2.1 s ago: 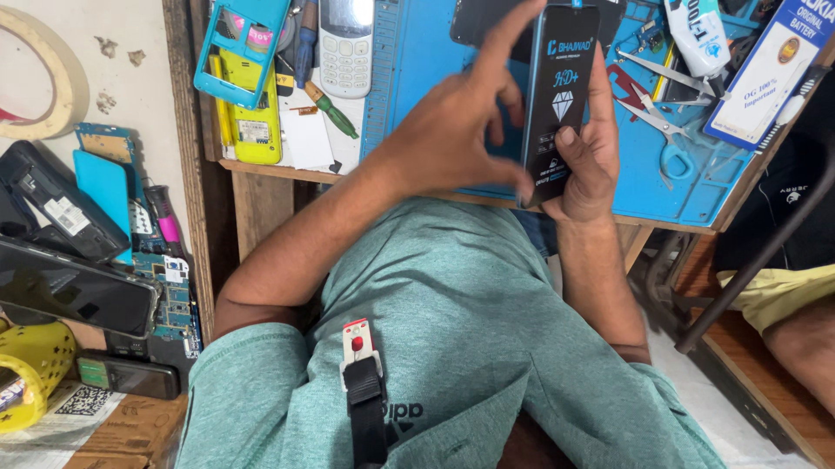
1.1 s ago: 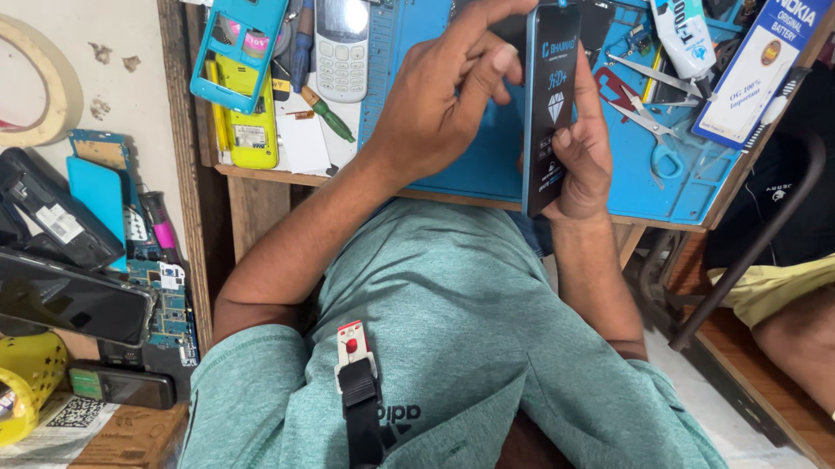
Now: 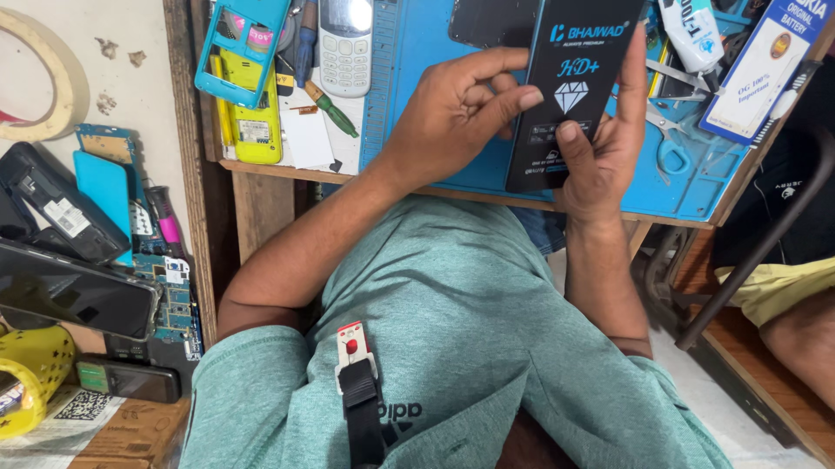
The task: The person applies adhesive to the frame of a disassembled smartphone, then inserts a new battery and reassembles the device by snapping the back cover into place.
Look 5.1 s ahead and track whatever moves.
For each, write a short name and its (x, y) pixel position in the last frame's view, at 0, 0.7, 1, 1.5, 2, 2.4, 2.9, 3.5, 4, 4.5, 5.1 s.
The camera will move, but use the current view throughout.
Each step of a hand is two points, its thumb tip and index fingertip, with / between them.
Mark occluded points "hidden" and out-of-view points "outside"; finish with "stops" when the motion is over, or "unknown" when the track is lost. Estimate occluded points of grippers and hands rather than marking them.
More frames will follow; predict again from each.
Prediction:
blue smartphone with black printed screen cover: (571, 89) (573, 81) (576, 82) (590, 79) (609, 73) (600, 72) (612, 70) (624, 69) (629, 68) (642, 55) (576, 47)
left hand: (535, 98)/(547, 48) (531, 105)/(538, 65) (533, 85)/(540, 72) (525, 149)/(535, 51) (529, 176)/(551, 80) (551, 197)/(558, 100) (550, 185)/(559, 171) (551, 187)/(570, 149) (549, 181)/(559, 140) (541, 211)/(523, 188) (547, 79)/(528, 10)
right hand: (562, 121)/(641, 38) (560, 116)/(660, 49) (560, 119)/(657, 55) (576, 114)/(666, 45) (596, 112)/(679, 37) (606, 102)/(632, 25) (614, 100)/(647, 24) (622, 100)/(667, 25) (625, 103)/(675, 26) (639, 87)/(675, 23) (591, 83)/(611, 7)

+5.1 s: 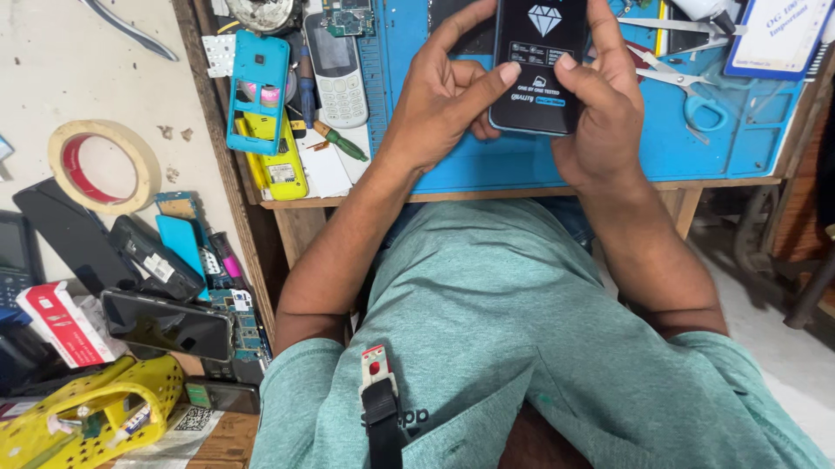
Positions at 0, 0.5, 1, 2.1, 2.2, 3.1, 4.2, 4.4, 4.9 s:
blue smartphone with black printed screen cover: (543, 31) (532, 30) (543, 26) (520, 74) (514, 71) (563, 89) (564, 95) (564, 95) (555, 82)
left hand: (513, 73)/(490, 8) (506, 71)/(488, 12) (504, 90)/(492, 14) (490, 85)/(485, 46) (489, 83)/(483, 42) (504, 109)/(528, 76) (538, 120)/(546, 80) (547, 121)/(554, 79) (533, 106)/(539, 65)
right hand: (563, 65)/outside (554, 59)/outside (561, 71)/outside (528, 111)/(536, 71) (537, 102)/(551, 82) (601, 106)/(625, 41) (576, 103)/(590, 86) (571, 94)/(595, 72) (578, 82)/(579, 100)

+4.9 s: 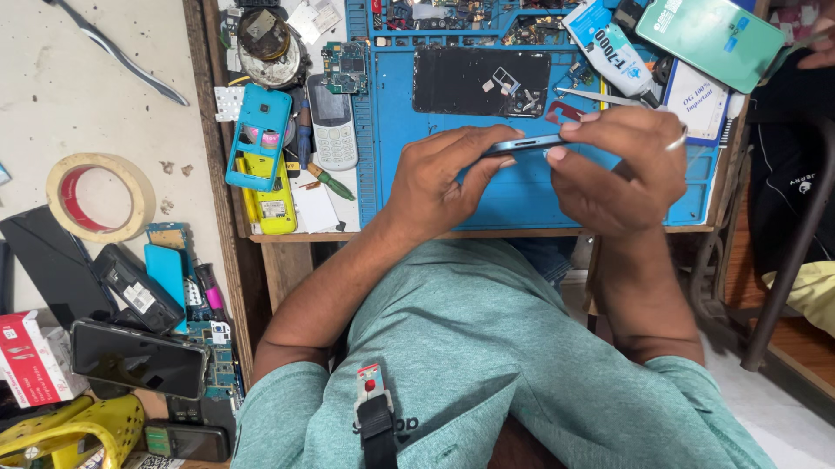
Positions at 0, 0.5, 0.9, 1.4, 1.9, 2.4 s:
blue smartphone with black printed screen cover: (528, 143) (524, 134) (472, 111) (468, 94) (469, 115) (424, 174)
left hand: (511, 161)/(515, 130) (496, 155)/(496, 126) (433, 108)/(432, 78) (417, 93)/(428, 73) (445, 120)/(444, 63) (398, 210)/(380, 134)
right hand: (547, 144)/(548, 157) (554, 151)/(595, 111) (543, 144)/(556, 131) (532, 151)/(562, 120) (541, 153)/(565, 143) (499, 191)/(517, 152)

